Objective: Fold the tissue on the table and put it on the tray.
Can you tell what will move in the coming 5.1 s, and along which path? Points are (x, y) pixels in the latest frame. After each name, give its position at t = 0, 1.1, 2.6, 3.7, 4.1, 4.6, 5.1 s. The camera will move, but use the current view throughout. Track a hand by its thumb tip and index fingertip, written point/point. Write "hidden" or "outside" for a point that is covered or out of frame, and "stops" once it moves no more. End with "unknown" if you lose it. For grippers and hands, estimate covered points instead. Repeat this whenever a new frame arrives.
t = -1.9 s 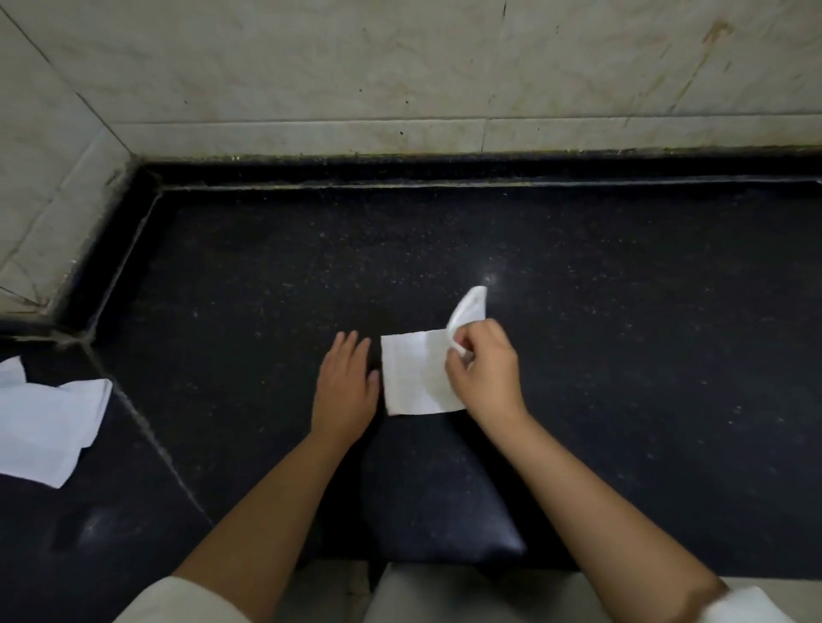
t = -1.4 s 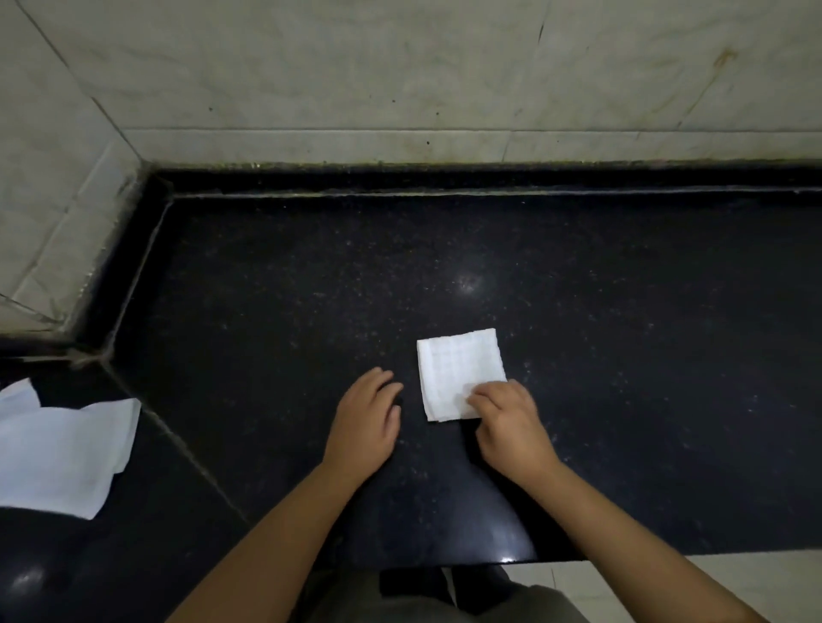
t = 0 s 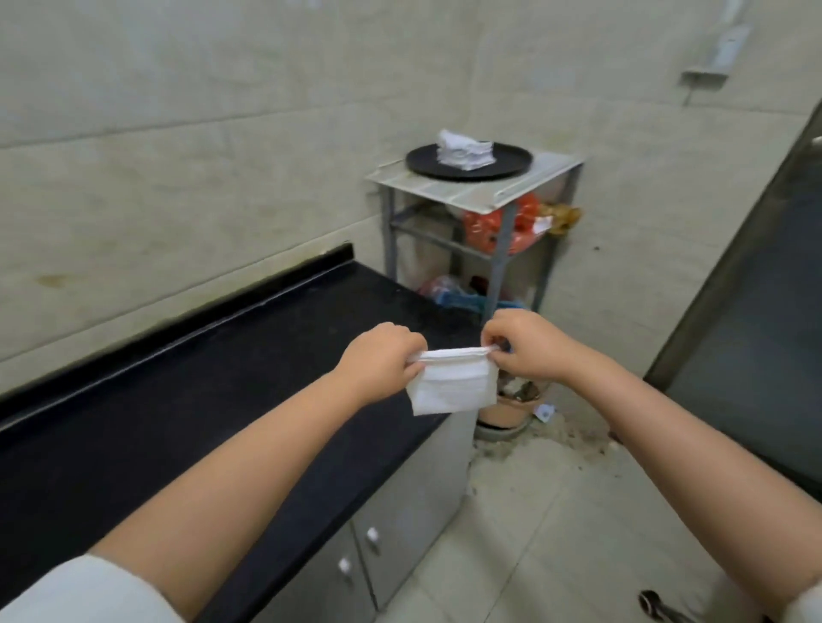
white tissue: (453, 380) (497, 87) hidden hidden hidden hidden hidden
left hand: (424, 354)/(422, 346) (482, 87)/(479, 84) (427, 416)/(353, 443) unknown
right hand: (489, 346)/(484, 349) (514, 87)/(507, 89) (412, 361)/(337, 330) unknown

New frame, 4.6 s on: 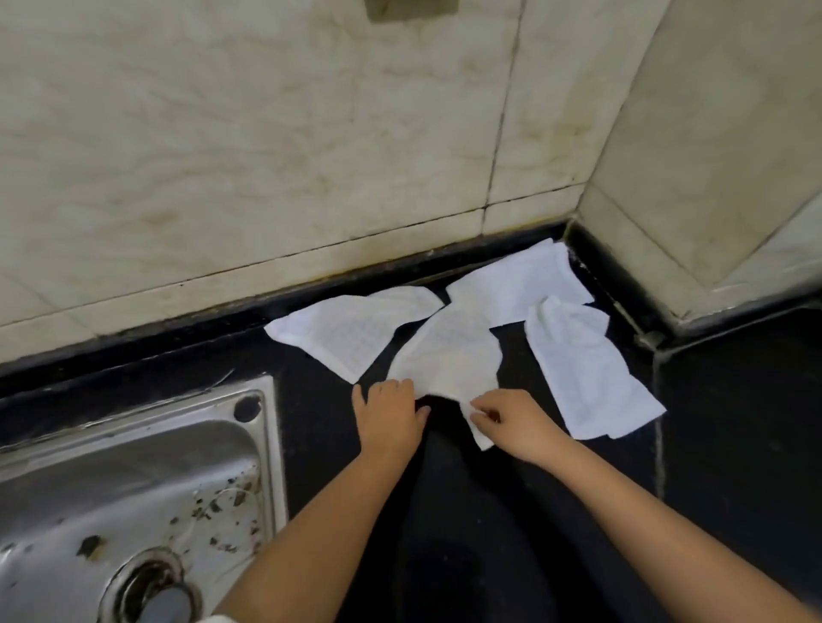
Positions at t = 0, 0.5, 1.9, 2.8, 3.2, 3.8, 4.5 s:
white tissue: (450, 360) (622, 469) outside outside outside outside outside
left hand: (422, 398)/(409, 385) (623, 425)/(590, 421) outside outside outside outside outside
right hand: (474, 412)/(496, 431) (784, 468)/(760, 473) outside outside outside outside outside

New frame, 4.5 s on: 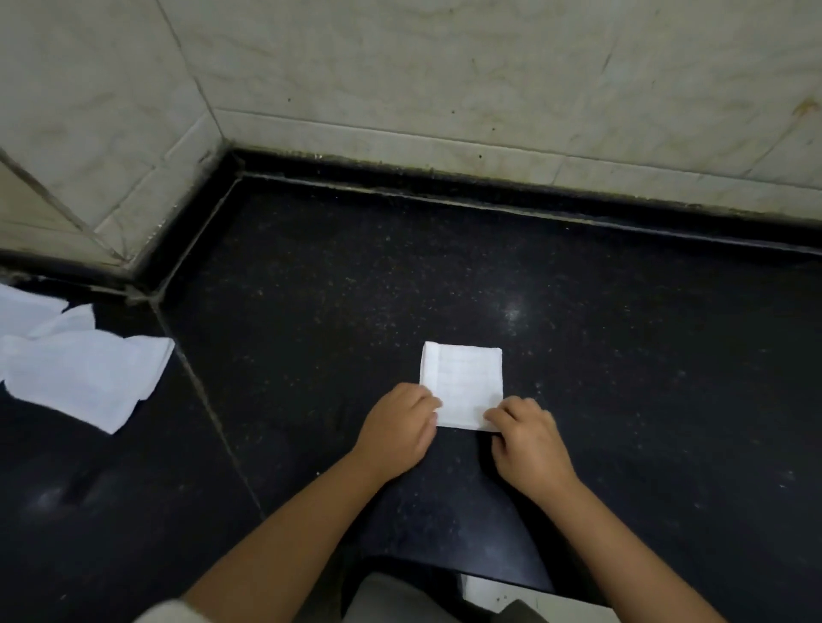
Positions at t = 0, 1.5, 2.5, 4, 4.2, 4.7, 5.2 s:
white tissue: (462, 385) outside hidden hidden hidden hidden hidden
left hand: (432, 417)/(433, 414) outside unknown

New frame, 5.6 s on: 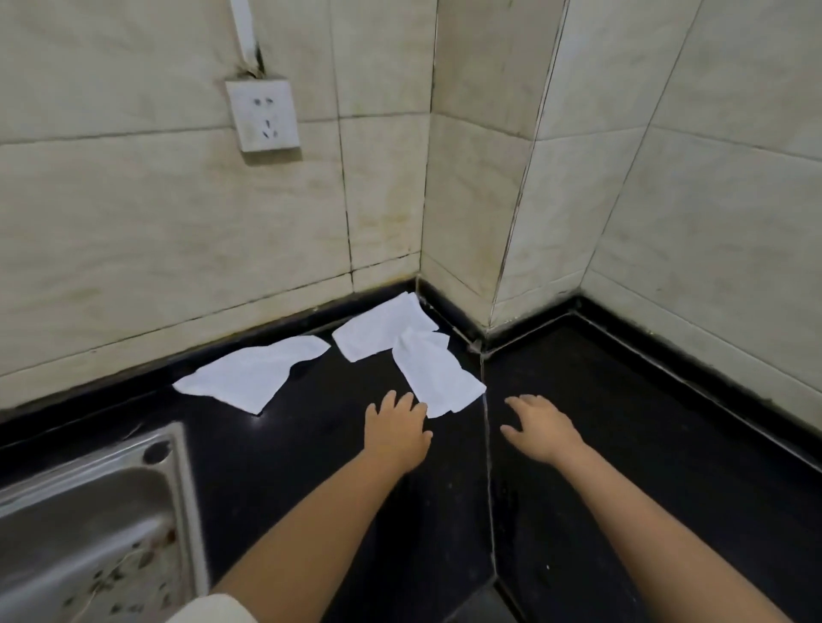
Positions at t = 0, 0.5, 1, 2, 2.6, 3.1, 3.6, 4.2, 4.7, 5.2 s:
white tissue: (437, 372) (433, 381) (449, 354) outside outside (752, 528) (720, 604) (728, 600) (681, 551) (666, 550)
left hand: (429, 424)/(422, 396) (443, 417)/(436, 424) (407, 325)/(405, 333) (564, 575)/(566, 570) (592, 527)/(596, 518) (654, 458)/(656, 458) (598, 547)/(621, 553) (711, 584)/(722, 549) (573, 491)/(568, 468) (622, 603)/(625, 582)
right hand: (501, 424)/(506, 395) (460, 407)/(456, 392) (506, 348)/(499, 351) outside outside outside outside outside (600, 555)/(616, 554) outside

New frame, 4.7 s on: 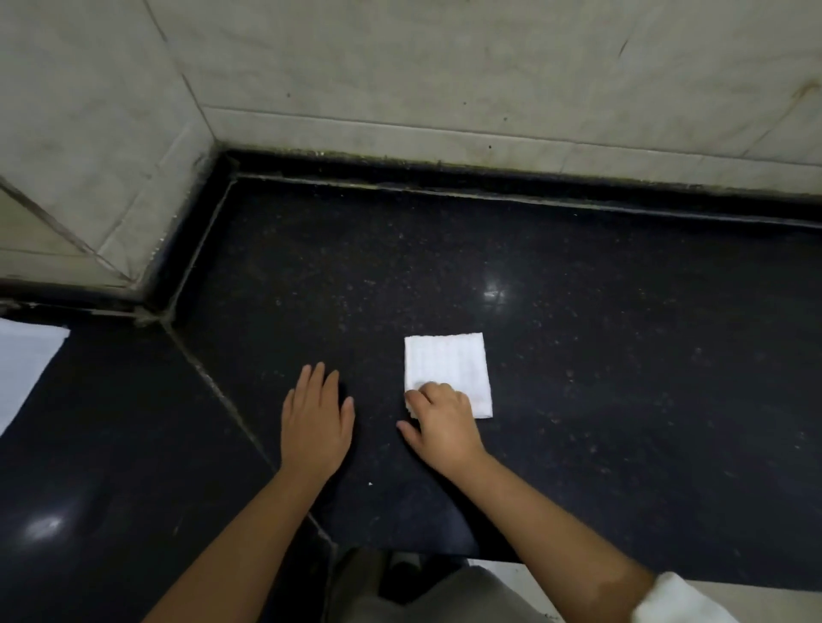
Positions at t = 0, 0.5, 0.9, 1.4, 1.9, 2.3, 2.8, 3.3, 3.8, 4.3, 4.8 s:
white tissue: (447, 372) (437, 377) (501, 393) outside outside outside outside outside outside hidden hidden
left hand: (346, 393)/(331, 370) (435, 450)/(428, 428) (452, 429)/(463, 428) outside outside outside outside outside outside unknown
right hand: (400, 431)/(410, 416) (495, 438)/(476, 421) (537, 404)/(520, 399) outside outside unknown

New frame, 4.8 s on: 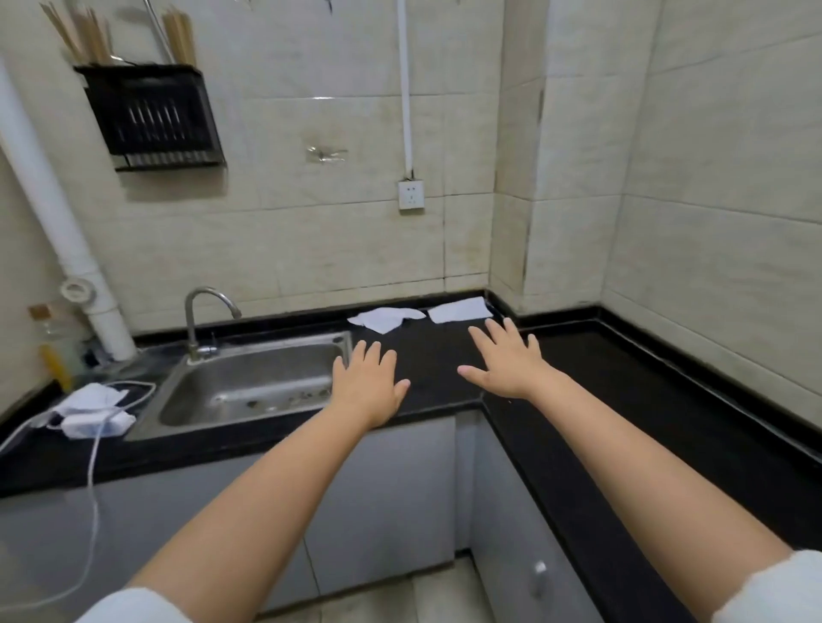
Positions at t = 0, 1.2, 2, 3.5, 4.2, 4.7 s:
white tissue: (384, 319) (384, 319) (405, 310) (589, 451) (602, 449) (622, 450)
left hand: (405, 375)/(390, 345) (380, 325)/(375, 322) (387, 290)/(387, 300) (571, 406)/(575, 408) (591, 399)/(588, 405) (552, 424)/(561, 429)
right hand: (459, 365)/(470, 324) (400, 313)/(394, 306) (424, 300)/(420, 304) (659, 475)/(654, 477) (674, 473)/(673, 479) (631, 520)/(643, 507)

